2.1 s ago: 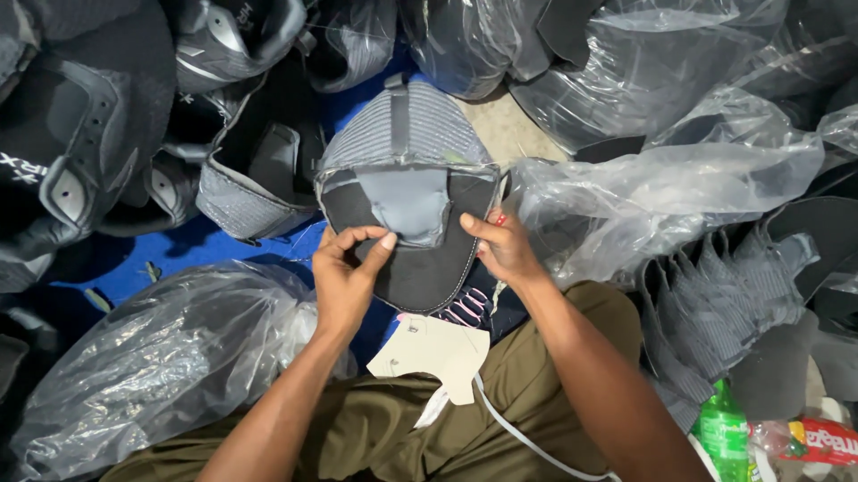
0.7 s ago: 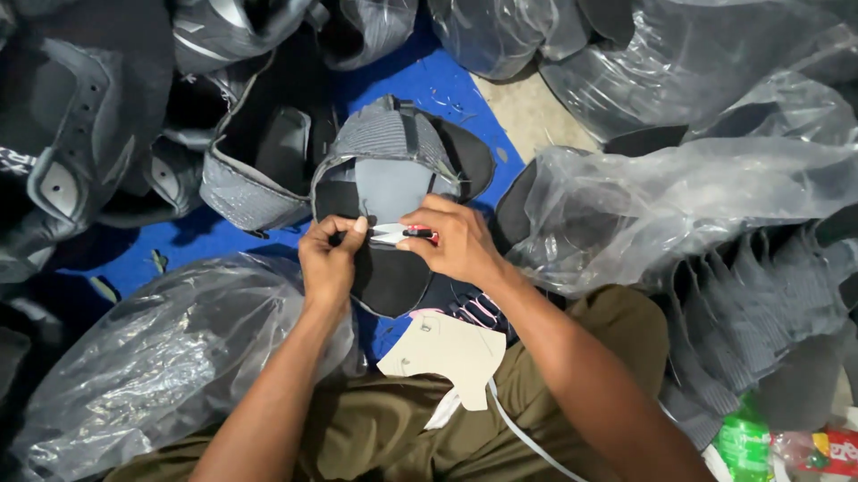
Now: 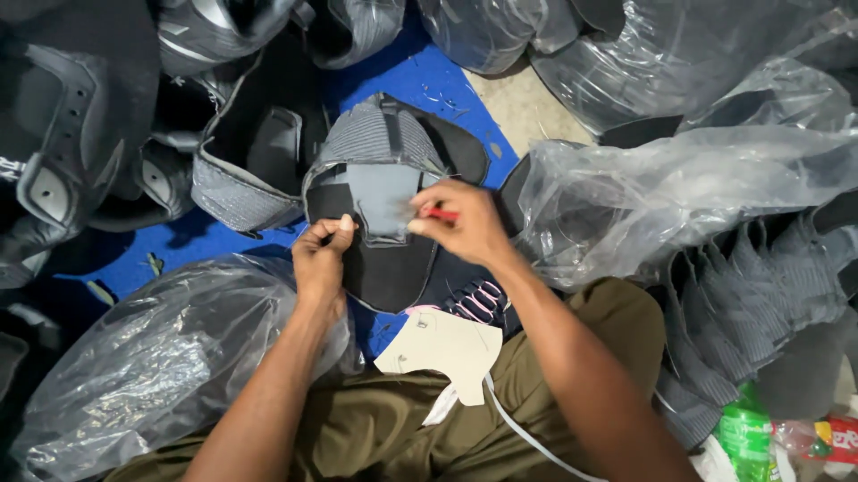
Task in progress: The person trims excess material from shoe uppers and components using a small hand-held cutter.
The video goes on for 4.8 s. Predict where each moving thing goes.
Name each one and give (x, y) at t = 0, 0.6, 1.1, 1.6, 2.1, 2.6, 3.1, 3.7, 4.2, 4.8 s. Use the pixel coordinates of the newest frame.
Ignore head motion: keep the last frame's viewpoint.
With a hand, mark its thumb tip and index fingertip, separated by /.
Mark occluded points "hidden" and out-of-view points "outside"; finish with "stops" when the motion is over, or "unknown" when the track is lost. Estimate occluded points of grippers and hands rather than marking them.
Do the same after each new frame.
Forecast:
grey and black shoe upper: (378, 208) (419, 173) (381, 194) (371, 206) (379, 232) (371, 223) (373, 225) (375, 232) (394, 216) (441, 225)
red-handled thread snips: (432, 213) (513, 194) (473, 199) (456, 213) (480, 216) (416, 254) (409, 258) (450, 223) (481, 197) (563, 225)
left hand: (350, 220)/(353, 230) (334, 223)/(331, 231) (403, 250)/(391, 231) (392, 244)/(381, 245) (367, 247)/(359, 239) (373, 247)/(367, 238) (382, 250)/(372, 244) (344, 215)/(323, 208) (158, 181)/(120, 213) (389, 241)/(407, 234)
right hand: (411, 233)/(415, 216) (476, 187)/(499, 197) (439, 202)/(448, 207) (424, 216)/(431, 221) (456, 225)/(473, 224) (418, 273)/(415, 243) (411, 270)/(406, 247) (432, 246)/(452, 217) (452, 211)/(478, 218) (536, 225)/(543, 238)

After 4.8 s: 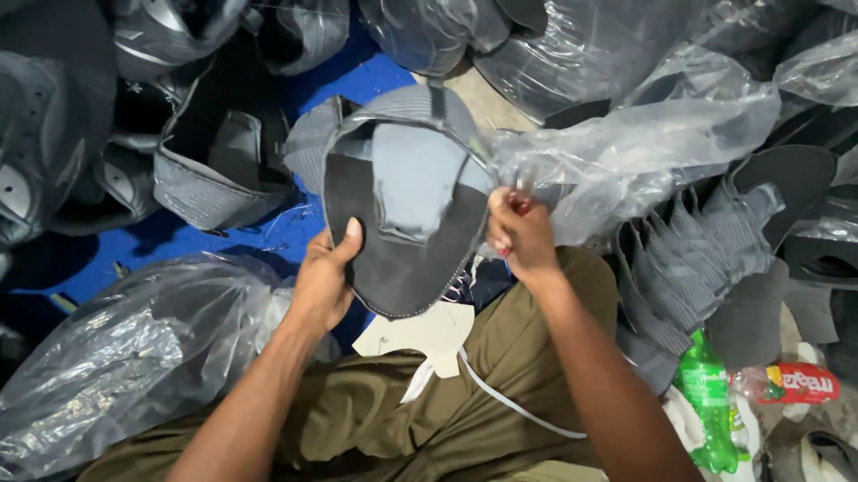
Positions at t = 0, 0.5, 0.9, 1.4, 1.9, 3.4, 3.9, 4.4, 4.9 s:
grey and black shoe upper: (406, 201) (386, 177) (391, 181) (378, 179) (382, 183) (373, 171) (373, 171) (415, 204) (370, 170)
red-handled thread snips: (519, 198) hidden hidden hidden hidden (405, 213) (408, 214) (441, 252) (463, 312)
left hand: (358, 224)/(375, 218) (352, 215)/(371, 211) (351, 211)/(373, 207) (357, 211)/(376, 206) (357, 214)/(375, 207) (348, 213)/(370, 207) (348, 211)/(369, 206) (371, 227)/(389, 219) (328, 205)/(347, 199)
right hand: (495, 200)/(502, 213) (401, 260)/(376, 227) (425, 251)/(413, 230) (386, 215)/(394, 210) (407, 223)/(409, 225) (393, 226)/(404, 196) (395, 223)/(409, 204) (436, 264)/(443, 241) (454, 329)/(450, 302)

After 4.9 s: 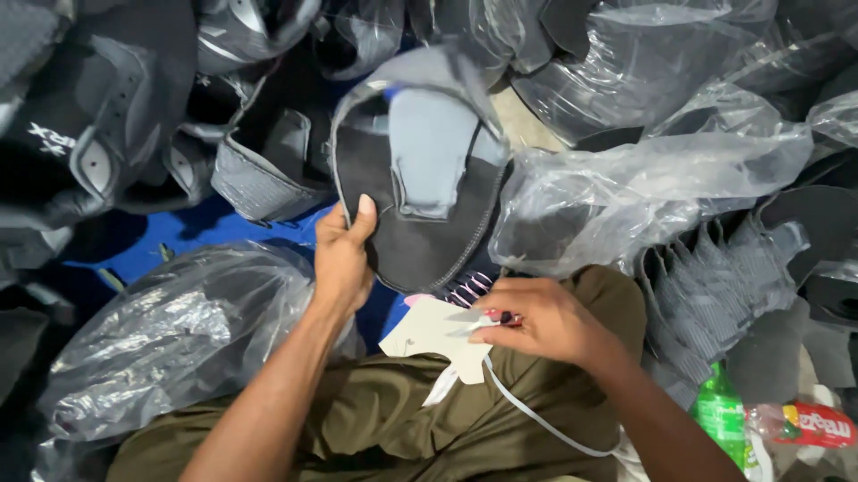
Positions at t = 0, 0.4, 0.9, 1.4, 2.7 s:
red-handled thread snips: (488, 319) (445, 230) (437, 213) (430, 211) (449, 218)
left hand: (367, 201)/(385, 197) (368, 207)/(382, 203) (383, 210)/(397, 205) (398, 217)/(398, 203) (386, 213)/(388, 202)
right hand: (478, 334)/(477, 307) (432, 244)/(451, 216) (424, 223)/(443, 202) (423, 220)/(440, 205) (429, 231)/(446, 207)

